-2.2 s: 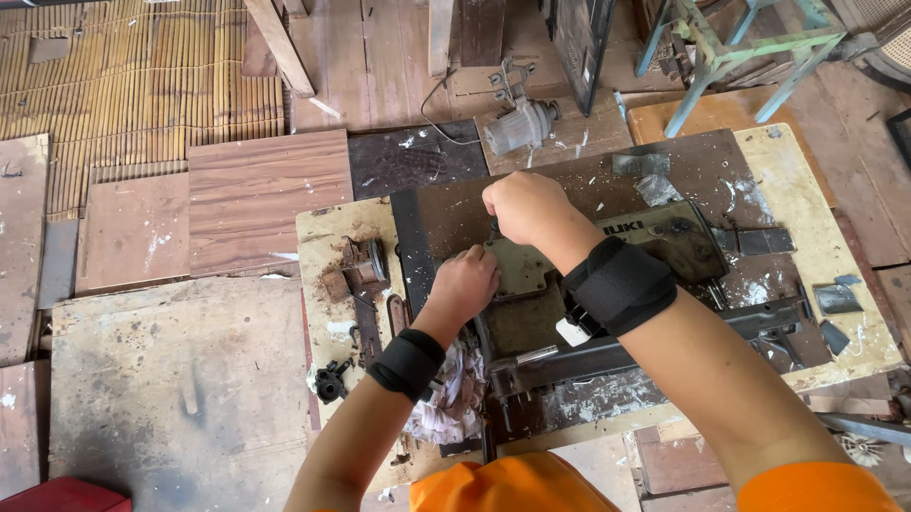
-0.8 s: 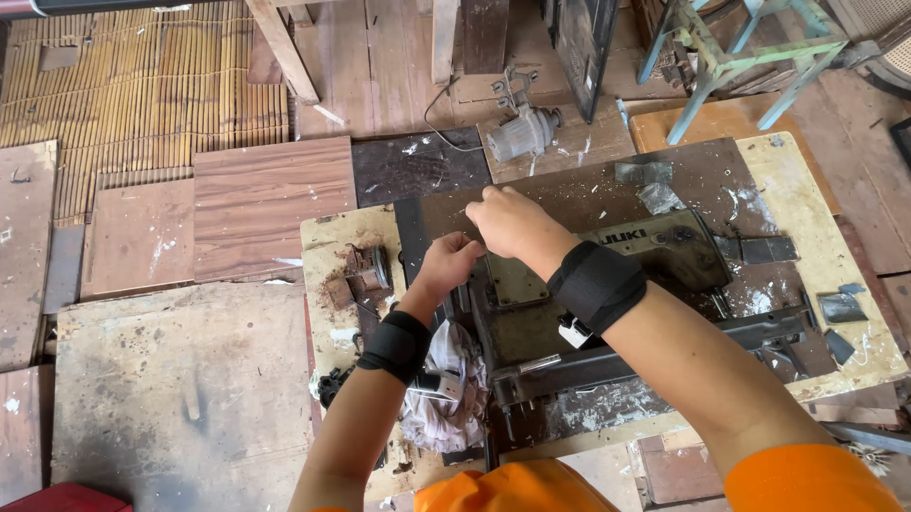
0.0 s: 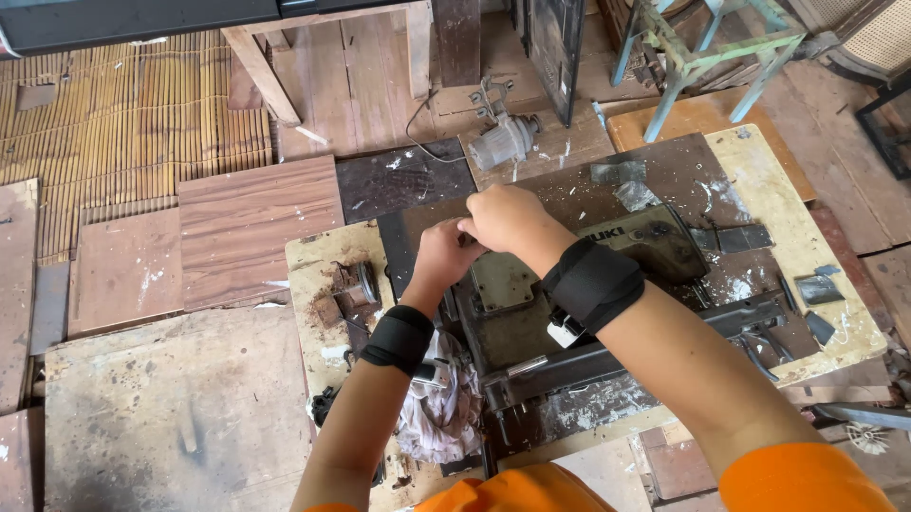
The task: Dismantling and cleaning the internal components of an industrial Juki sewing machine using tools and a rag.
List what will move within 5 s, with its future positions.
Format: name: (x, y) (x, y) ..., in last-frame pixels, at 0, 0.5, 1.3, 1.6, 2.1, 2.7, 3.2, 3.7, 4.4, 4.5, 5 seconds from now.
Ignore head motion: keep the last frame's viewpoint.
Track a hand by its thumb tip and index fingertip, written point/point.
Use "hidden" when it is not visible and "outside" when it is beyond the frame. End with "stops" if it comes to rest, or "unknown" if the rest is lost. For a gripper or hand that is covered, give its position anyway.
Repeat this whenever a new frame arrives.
right hand: (461, 225)/(481, 218) (467, 225)/(476, 219) (481, 216)/(477, 213) (482, 219)/(477, 217) (482, 221)/(477, 218) (470, 217)/(483, 208) (470, 225)/(476, 215) (466, 225)/(464, 209) (465, 224)/(458, 206) (464, 226)/(467, 210) (468, 227)/(478, 218)

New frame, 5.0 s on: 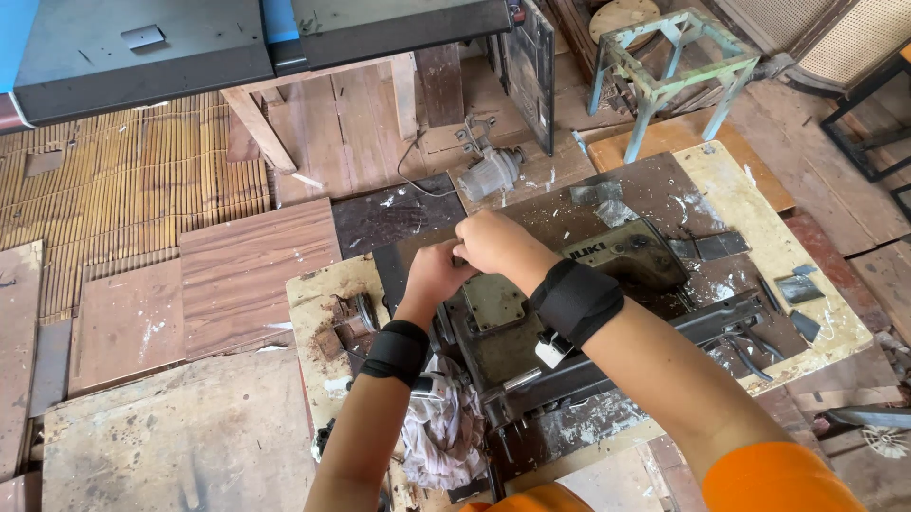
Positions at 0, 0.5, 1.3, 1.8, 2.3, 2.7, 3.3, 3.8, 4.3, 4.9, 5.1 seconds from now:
black-handled screwdriver: hidden (515, 230) (595, 279) (579, 286) (574, 277) (577, 280) (734, 315) outside outside outside outside
left hand: (482, 265)/(470, 246) (469, 274)/(471, 269) (474, 260)/(458, 264) (475, 266)/(467, 257) (478, 255)/(463, 253) (497, 221)/(491, 229) (694, 262)/(662, 258) (766, 181)/(739, 173) (710, 242)/(689, 240) (694, 245)/(687, 240) (688, 236)/(681, 233)
right hand: (459, 252)/(468, 243) (514, 231)/(509, 223) (602, 280)/(608, 274) (591, 301)/(597, 286) (590, 299)/(590, 291) (591, 297)/(597, 296) (751, 345)/(742, 329) outside outside outside outside

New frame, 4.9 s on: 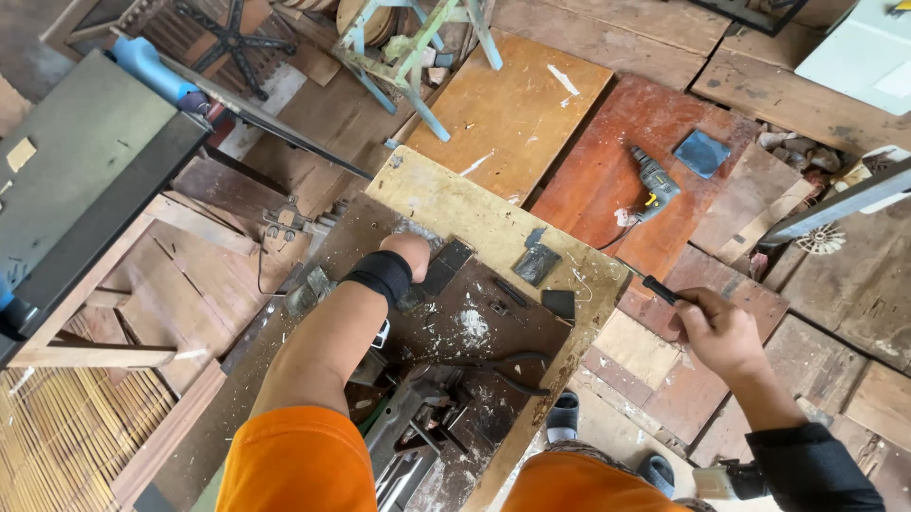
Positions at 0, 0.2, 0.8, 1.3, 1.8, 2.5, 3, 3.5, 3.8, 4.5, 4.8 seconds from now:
black-handled screwdriver: (653, 286) (659, 286) (655, 288) (578, 306) (463, 415) (279, 501) (244, 471) (240, 464) (235, 467) (347, 398) (500, 374)
metal cover plate: (288, 400) (288, 400) (288, 400) (288, 400) (288, 400) (288, 400) (297, 413) (272, 431) (248, 443) (209, 440) (383, 412)
left hand: (413, 269)/(413, 263) (407, 262)/(408, 256) (408, 255)/(407, 248) (344, 257)/(355, 243) outside/(159, 506) outside outside/(203, 472) outside/(199, 476) outside/(181, 487) outside/(178, 499) (328, 451)/(376, 452)
right hand: (684, 303)/(677, 299) (690, 305)/(681, 303) (684, 307)/(677, 303) (616, 323)/(605, 315) (497, 437)/(487, 425) outside/(311, 506) (268, 497)/(267, 478) (262, 479)/(262, 465) (260, 480)/(259, 464) (370, 426)/(372, 412) (496, 395)/(499, 383)

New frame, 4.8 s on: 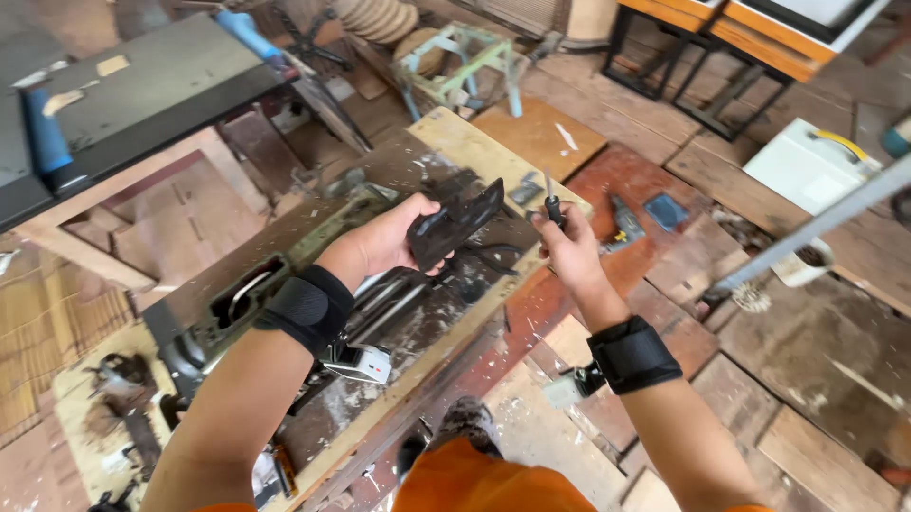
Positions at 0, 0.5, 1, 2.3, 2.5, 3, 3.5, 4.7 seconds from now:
black-handled screwdriver: (552, 205) (599, 193) (555, 91) (432, 159) (434, 162) (434, 171) (433, 172) (430, 208)
metal cover plate: (454, 225) (512, 218) (481, 114) (416, 170) stops
left hand: (432, 203)/(455, 232) (486, 195)/(516, 226) (405, 178)/(400, 170) (374, 219)/(358, 213) (374, 218)/(359, 212) (376, 218)/(361, 214) stops
right hand: (545, 223)/(549, 214) (566, 206)/(553, 203) (531, 111)/(525, 119) (441, 169)/(453, 169) (442, 169)/(454, 167) (447, 184)/(449, 166) (443, 181)/(453, 176) (442, 216)/(448, 218)

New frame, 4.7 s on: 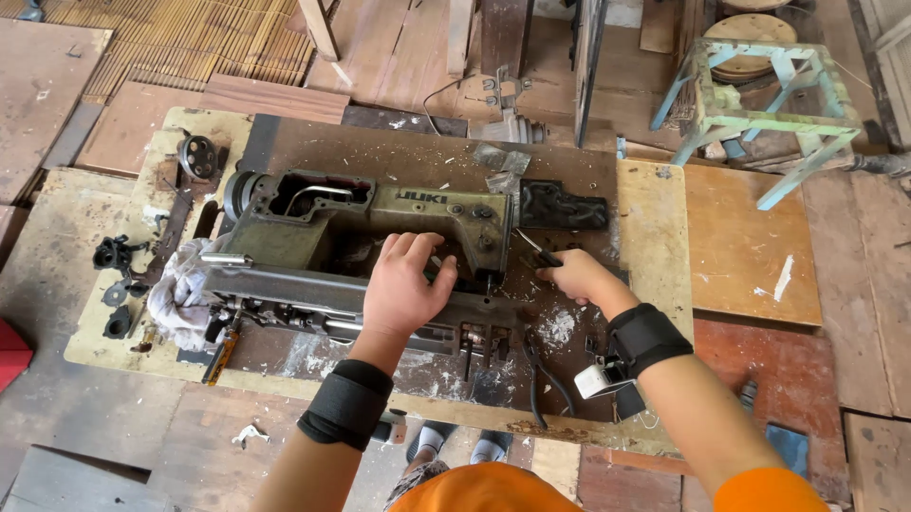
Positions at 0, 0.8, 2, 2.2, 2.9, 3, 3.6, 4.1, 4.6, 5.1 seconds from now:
black-handled screwdriver: (541, 253) (617, 234) (367, 256) (369, 262) (378, 263) (373, 267) (378, 268) (368, 272) (364, 269) (359, 270)
bent white oil tube: (313, 189) (313, 189) (313, 189) (313, 189) (313, 189) (313, 189) (352, 204) (338, 209) (325, 214) (313, 219)
left hand: (450, 258)/(441, 239) (459, 269)/(444, 253) (202, 290)/(204, 283) (203, 289)/(198, 279) (224, 249)/(227, 239) (233, 235)/(237, 229) (341, 208)/(350, 202) (372, 215)/(374, 213) (374, 217)/(371, 219) (377, 218)/(367, 218)
right hand: (541, 274)/(547, 278) (618, 262)/(626, 258) (351, 244)/(365, 238) (352, 250)/(369, 247) (364, 261)/(378, 258) (362, 261)/(375, 256) (367, 262)/(379, 256) (362, 263)/(370, 258) (359, 258)/(367, 253) (354, 260)/(362, 256)

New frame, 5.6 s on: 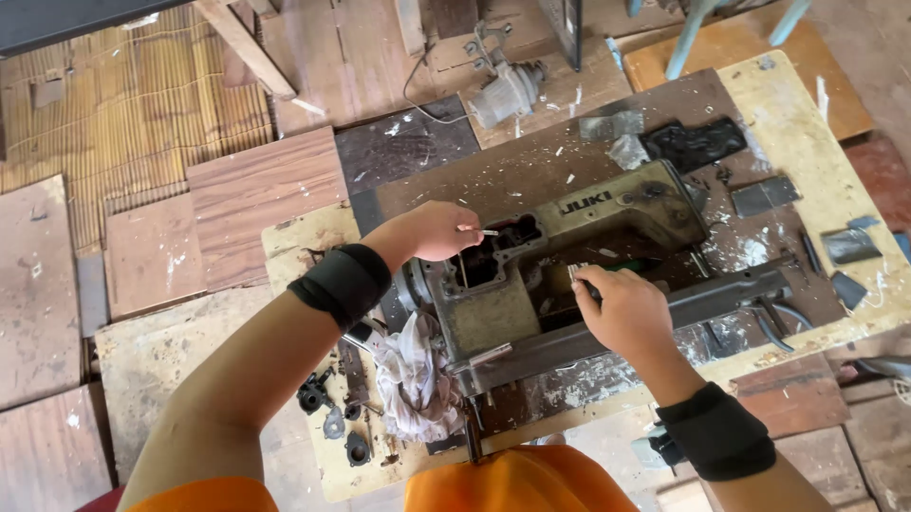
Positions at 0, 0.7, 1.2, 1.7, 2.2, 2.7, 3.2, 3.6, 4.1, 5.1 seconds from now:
black-handled screwdriver: (589, 289) (586, 291) (583, 293) (584, 293) (585, 290) (595, 288) (847, 372) (777, 343) (752, 322) (760, 378)
bent white oil tube: (471, 232) (437, 252) (453, 239) (436, 246) stops
left hand: (480, 237)/(476, 236) (442, 258)/(437, 255) (462, 244)/(454, 243) (440, 253)/(433, 251) (436, 258)/(433, 245) (417, 300)/(403, 297) (427, 391)/(418, 365) (417, 364)/(407, 361) (451, 425)/(445, 417) (393, 412)/(345, 407)
right hand: (579, 283)/(581, 277) (574, 284)/(578, 276) (571, 289)/(576, 280) (572, 287)/(577, 278) (573, 284)/(578, 275) (583, 282)/(586, 270) (805, 399)/(810, 382) (772, 371)/(765, 352) (754, 330)/(747, 314) (629, 443)/(632, 424)

